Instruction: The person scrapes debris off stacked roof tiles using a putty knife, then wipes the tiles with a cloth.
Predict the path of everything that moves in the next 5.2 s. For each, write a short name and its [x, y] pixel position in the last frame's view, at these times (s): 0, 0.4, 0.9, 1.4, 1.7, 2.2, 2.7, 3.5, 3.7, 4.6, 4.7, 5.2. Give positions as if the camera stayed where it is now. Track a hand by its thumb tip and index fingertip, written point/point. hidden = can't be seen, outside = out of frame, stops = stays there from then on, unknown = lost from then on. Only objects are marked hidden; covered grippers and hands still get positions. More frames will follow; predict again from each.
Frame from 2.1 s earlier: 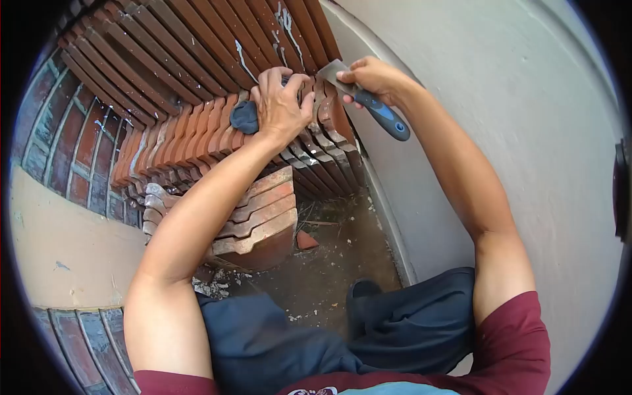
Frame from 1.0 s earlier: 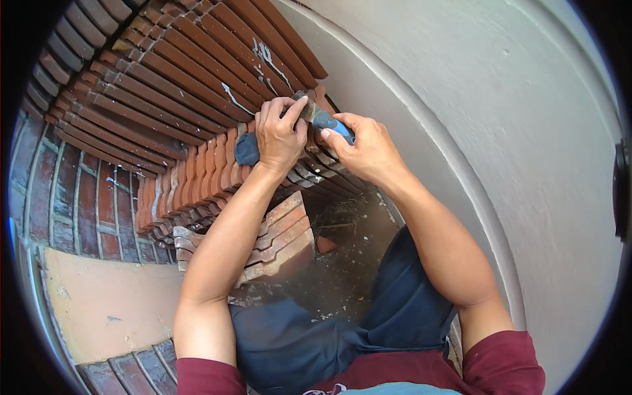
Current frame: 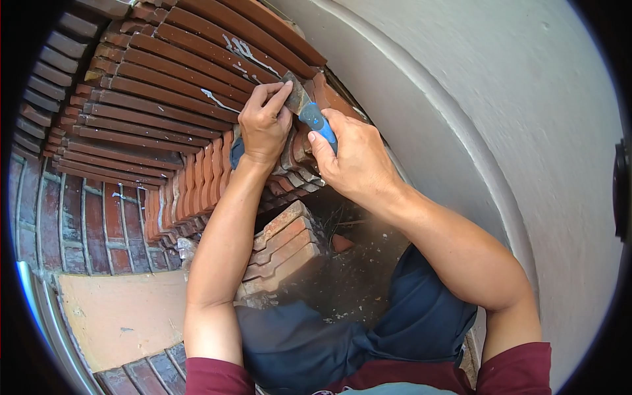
putty knife with blue and black handle: [311, 114] [310, 115] [304, 114] [301, 105] [310, 102] [306, 99] [314, 97] [363, 46] [365, 50] [345, 89] [343, 93] [300, 78]
dark blue-grey cloth: [243, 148] [243, 149] [242, 147] [258, 139] [260, 137] [260, 135] [260, 137] [247, 80] [270, 94] [276, 108] [278, 109] [244, 135]
left hand: [282, 102]/[290, 84] [279, 103]/[290, 82] [277, 99]/[282, 78] [269, 94]/[276, 69] [275, 97]/[280, 72] [274, 92]/[276, 65] [282, 96]/[285, 70] [231, 41]/[219, 33] [305, 77]/[312, 67] [274, 106]/[264, 103] [271, 101]/[264, 94] [287, 113]/[276, 77]
right hand: [314, 135]/[327, 129] [312, 136]/[325, 132] [309, 137]/[321, 128] [311, 132]/[317, 112] [324, 128]/[326, 108] [321, 122]/[318, 98] [329, 118]/[322, 98] [374, 80]/[374, 63] [376, 83]/[374, 70] [350, 105]/[352, 96] [341, 101]/[347, 102] [272, 60]/[279, 60]

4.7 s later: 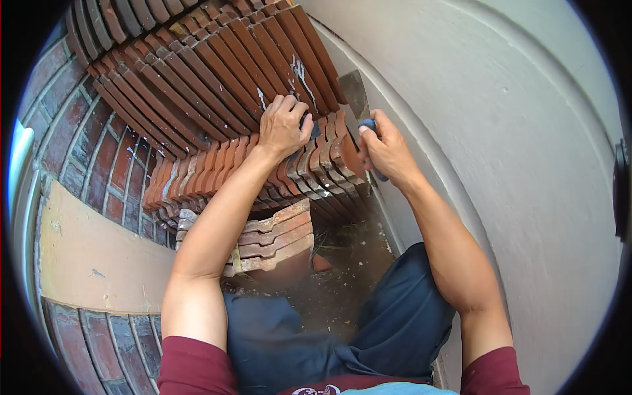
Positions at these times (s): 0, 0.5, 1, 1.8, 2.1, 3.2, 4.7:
putty knife with blue and black handle: [365, 122] [336, 106] [337, 112] [335, 112] [334, 108] [334, 108] [332, 102]
dark blue-grey cloth: [306, 126] [273, 138] stops
left hand: [309, 117]/[305, 110] [316, 129]/[321, 99] [314, 131]/[322, 94] [317, 131]/[320, 91] [317, 127]/[318, 88] [318, 124]/[316, 84] [317, 124]/[314, 83]
right hand: [364, 127]/[366, 130] [322, 86]/[325, 88] [320, 91]/[331, 94] [318, 89]/[329, 87] [317, 87]/[329, 87] [317, 88]/[328, 89] [315, 83]/[328, 80]

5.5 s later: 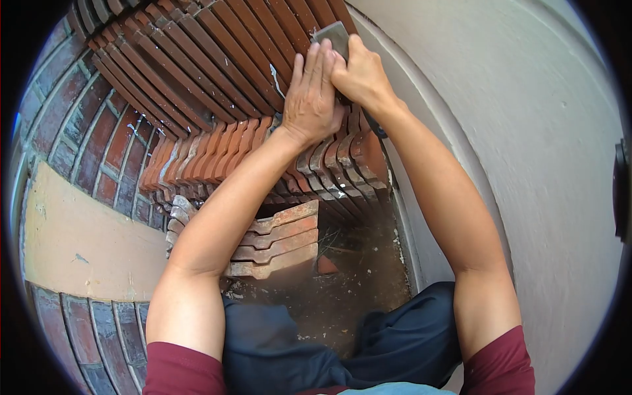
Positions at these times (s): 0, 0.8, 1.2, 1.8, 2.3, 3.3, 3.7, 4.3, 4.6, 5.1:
putty knife with blue and black handle: [353, 77] [353, 72] [354, 75] [348, 69] [345, 63] [330, 67] [333, 64] stops
left hand: [337, 97]/[332, 48] [335, 90]/[333, 41] [334, 94]/[332, 44] [335, 87]/[323, 37] [334, 82]/[324, 29] [322, 87]/[307, 37] stops
right hand: [330, 52]/[348, 52] [331, 46]/[348, 46] [332, 47]/[350, 48] [326, 41]/[344, 43] [322, 33]/[339, 37] [302, 35]/[322, 36] [302, 31]/[322, 33] [306, 37]/[324, 37] [310, 34]/[329, 36] [307, 31]/[324, 34]

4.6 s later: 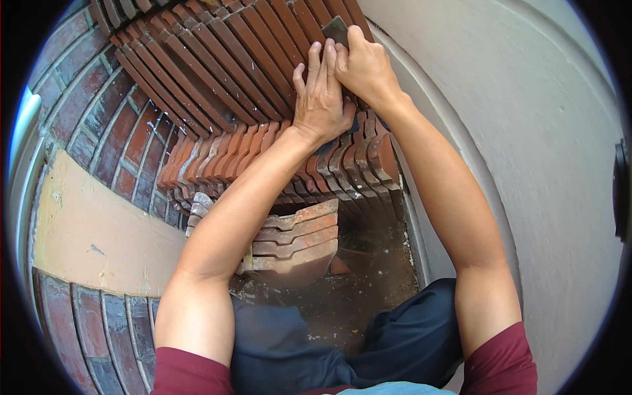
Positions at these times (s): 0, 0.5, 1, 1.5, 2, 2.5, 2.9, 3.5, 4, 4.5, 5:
putty knife with blue and black handle: [357, 71] [356, 70] [367, 52] [365, 47] [373, 68] [348, 51] [347, 45] [404, 79] [400, 82] [408, 86] [404, 93]
dark blue-grey cloth: [334, 138] [334, 138] [334, 138] [334, 138] [308, 130] [310, 126] [310, 126] [331, 112] [321, 133] stops
left hand: [345, 100]/[333, 46] [344, 97]/[334, 46] [359, 92]/[344, 37] [349, 123]/[361, 86] [349, 137]/[348, 129] [347, 134]/[347, 128] [347, 137]/[347, 127] [328, 118]/[323, 106] [285, 44]/[277, 26] [241, 36]/[236, 37] [293, 97]/[275, 109]
right hand: [334, 44]/[350, 46] [331, 41]/[346, 44] [347, 33]/[359, 31] [345, 34]/[353, 31] [351, 52]/[361, 50] [324, 24]/[335, 26] [322, 21]/[333, 20] [385, 46]/[393, 46] [380, 52]/[387, 53] [389, 55]/[392, 49] [389, 71]/[388, 64]

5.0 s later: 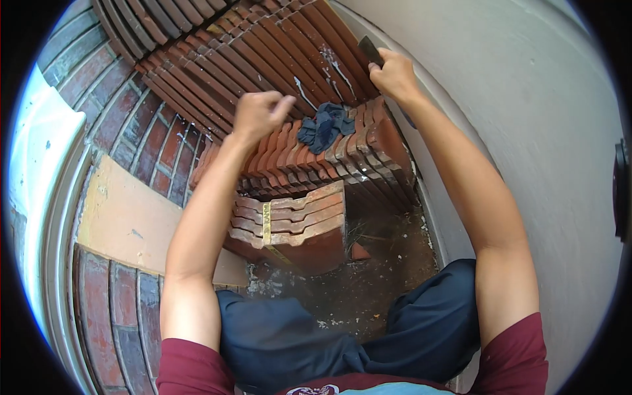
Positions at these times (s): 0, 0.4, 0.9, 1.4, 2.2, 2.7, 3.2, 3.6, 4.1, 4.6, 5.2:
putty knife with blue and black handle: [390, 81] [411, 86] [412, 90] [410, 97] [421, 99] [424, 102] [414, 100] [403, 95] [386, 104] stops
dark blue-grey cloth: [326, 126] [329, 98] [350, 72] [354, 82] [363, 99] [293, 44] [301, 45] [334, 114] [334, 116] [340, 118] [340, 118]
left hand: [294, 98]/[281, 110] [325, 79]/[319, 81] [353, 73]/[350, 73] [355, 83]/[354, 83] [356, 106]/[357, 104] [284, 35]/[280, 33] [282, 44]/[286, 29] [323, 120]/[328, 116] [343, 132]/[348, 115] stops
right hand: [372, 64]/[372, 58] [394, 68]/[395, 68] [399, 76]/[399, 77] [395, 78]/[398, 81] [405, 76]/[409, 83] [406, 80]/[411, 84] [393, 79]/[399, 81] [385, 73]/[390, 69] [364, 92]/[373, 91] [362, 95]/[370, 93] [362, 97]/[373, 95]

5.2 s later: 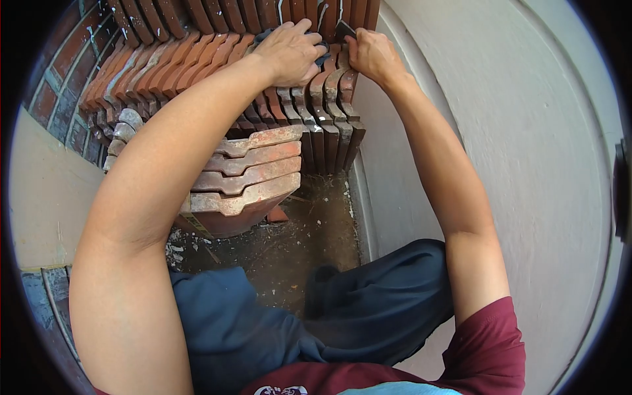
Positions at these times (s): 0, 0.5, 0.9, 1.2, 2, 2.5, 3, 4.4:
putty knife with blue and black handle: [365, 51] [364, 52] [364, 51] [365, 52] [360, 48] [359, 48] [364, 33] [360, 41]
right hand: [347, 37]/[357, 41] [347, 38]/[357, 42] [345, 40]/[353, 45] [349, 41]/[359, 44] [345, 39]/[353, 46] [347, 41]/[352, 43] [350, 23]/[357, 25] [351, 25]/[357, 28]

